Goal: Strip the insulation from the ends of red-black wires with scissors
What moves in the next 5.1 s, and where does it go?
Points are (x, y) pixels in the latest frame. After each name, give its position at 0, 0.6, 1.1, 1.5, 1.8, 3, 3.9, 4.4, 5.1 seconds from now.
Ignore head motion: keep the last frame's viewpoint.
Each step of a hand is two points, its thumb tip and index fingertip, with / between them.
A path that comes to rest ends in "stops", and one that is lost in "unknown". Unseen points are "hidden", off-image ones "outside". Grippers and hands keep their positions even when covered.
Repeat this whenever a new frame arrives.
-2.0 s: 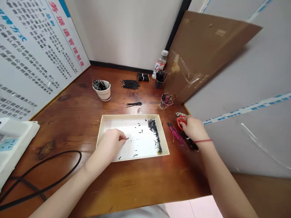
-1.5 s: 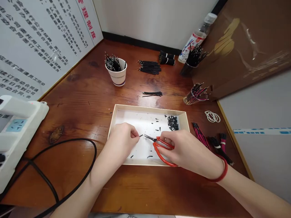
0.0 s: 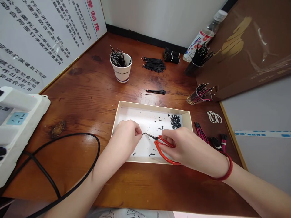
red-handled scissors: (161, 146) (180, 141) (162, 135) (160, 133) (164, 141) stops
red wire with black tip: (143, 134) (150, 132) (144, 138) (146, 139) (149, 144) (149, 151) (157, 143) (160, 138) (164, 135)
left hand: (137, 134)/(141, 139) (148, 134)/(151, 134) (149, 128)/(146, 125) (152, 131)/(150, 130) (154, 135)/(155, 134) (157, 140)/(157, 146) (155, 138)/(160, 143) (158, 140)/(161, 138) (157, 146)/(165, 150)
right hand: (164, 143)/(177, 147) (175, 141)/(175, 144) (162, 135)/(165, 139) (163, 133)/(165, 138) (157, 133)/(153, 132) (157, 139)/(159, 141) (160, 141)/(156, 145) (160, 140)/(160, 143) (164, 154)/(167, 152)

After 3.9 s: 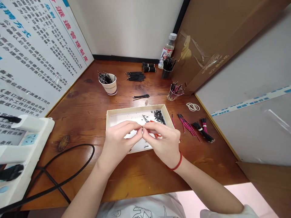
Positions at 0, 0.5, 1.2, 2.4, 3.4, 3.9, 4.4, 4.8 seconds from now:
red-handled scissors: (151, 129) (151, 129) (151, 129) hidden (149, 121) (144, 139) stops
red wire with black tip: (142, 130) (142, 125) (143, 121) (140, 119) (124, 107) (123, 108) (127, 110) (127, 109)
left hand: (140, 127)/(144, 130) (142, 127)/(143, 125) (142, 131)/(145, 131) (145, 124)/(142, 124) (127, 116)/(127, 120) (121, 115)/(123, 116) (123, 117)/(126, 118) (124, 117)/(126, 118)
right hand: (144, 128)/(141, 132) (143, 127)/(142, 128) (144, 132)/(146, 132) (144, 129)/(143, 136) (148, 124)/(150, 123) (133, 146)/(140, 142) (133, 144)/(140, 140) (132, 143)/(140, 141)

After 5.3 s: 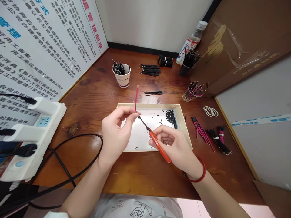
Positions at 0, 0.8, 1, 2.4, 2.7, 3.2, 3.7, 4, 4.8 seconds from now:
red-handled scissors: (156, 141) (161, 133) stops
red wire with black tip: (136, 102) (149, 118) (149, 118) (159, 133) (158, 130) (155, 128) (168, 121) (168, 119) (159, 122)
left hand: (136, 112)/(137, 114) (153, 125)/(151, 128) (152, 124)/(149, 128) (157, 135)/(150, 148) (155, 127)/(141, 142) (145, 124)/(148, 123) (162, 133)/(154, 143) (163, 132)/(155, 143) (152, 126)/(147, 137)
right hand: (143, 143)/(151, 142) (152, 129)/(151, 134) (154, 128)/(154, 134) (161, 140)/(166, 150) (170, 137)/(170, 145) (160, 131)/(158, 135) (160, 130)/(159, 138) (167, 124)/(163, 133) (166, 120)/(162, 117)

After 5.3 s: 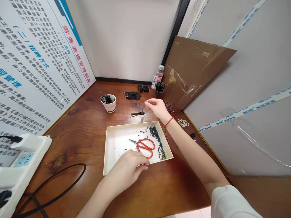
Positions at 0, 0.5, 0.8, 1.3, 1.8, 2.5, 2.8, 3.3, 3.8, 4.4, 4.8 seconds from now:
red-handled scissors: (144, 147) (144, 147) (144, 147) (144, 147) (145, 143) (148, 146) (148, 148) (147, 149) (148, 147) (160, 145) (147, 145)
red wire with black tip: (145, 108) (170, 107) hidden hidden hidden hidden hidden hidden hidden hidden hidden
red wire with black tip: hidden hidden hidden (168, 134) (133, 141) (132, 144) (132, 144) (132, 144) (132, 144) (134, 142) (130, 155)
left hand: (144, 165)/(149, 169) (145, 159)/(150, 163) (146, 159)/(151, 163) (141, 144)/(141, 141) (132, 144)/(136, 142) (127, 148)/(131, 151) (127, 148)/(131, 151) (127, 148)/(130, 152) (127, 148)/(131, 151) (135, 144)/(135, 146) (138, 146)/(135, 144)
right hand: (143, 102)/(143, 104) (174, 105)/(172, 108) (175, 122)/(177, 126) (167, 128)/(168, 130) (142, 139)/(144, 140) (146, 146)/(148, 146) (145, 147)/(149, 148) (146, 147)/(151, 148) (146, 146)/(153, 146) (154, 146)/(158, 146) (142, 140)/(140, 142)

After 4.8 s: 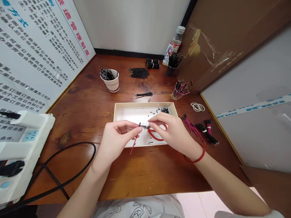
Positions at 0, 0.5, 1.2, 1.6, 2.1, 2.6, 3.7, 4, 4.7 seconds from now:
red wire with black tip: (135, 140) (133, 141) (135, 142) (134, 142) (136, 144) (143, 126) (144, 129) (143, 129) (142, 121)
left hand: (144, 131)/(141, 129) (142, 130)/(141, 131) (142, 128)/(141, 132) (142, 128)/(142, 131) (145, 132)/(143, 134) (139, 127)/(143, 128) (141, 129)/(143, 134) (141, 129)/(143, 134) (142, 135)/(146, 136)
right hand: (149, 124)/(147, 126) (142, 127)/(140, 130) (141, 128)/(141, 131) (141, 128)/(139, 131) (139, 131)/(145, 133) (146, 127)/(145, 133) (146, 129)/(145, 135) (146, 130)/(145, 135) (146, 136)/(146, 140)

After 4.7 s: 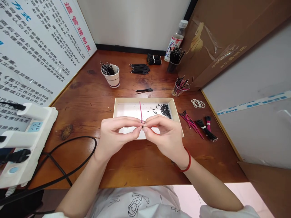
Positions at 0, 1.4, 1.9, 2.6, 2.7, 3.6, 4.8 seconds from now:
red-handled scissors: (155, 131) hidden (153, 126) (151, 139) (152, 137) (151, 136) (151, 134)
red wire with black tip: (141, 113) (133, 113) (133, 107) (123, 103) (122, 102) (122, 101) (122, 104)
left hand: (140, 127)/(143, 128) (144, 124)/(128, 125) (138, 116)/(127, 117) (127, 112)/(121, 113) (126, 112)/(121, 112) (125, 111)/(123, 114) (127, 112)/(124, 116)
right hand: (144, 128)/(144, 131) (142, 125)/(137, 129) (148, 120)/(148, 122) (140, 143)/(146, 139) (138, 143)/(145, 140) (138, 138)/(145, 138) (138, 136)/(144, 137)

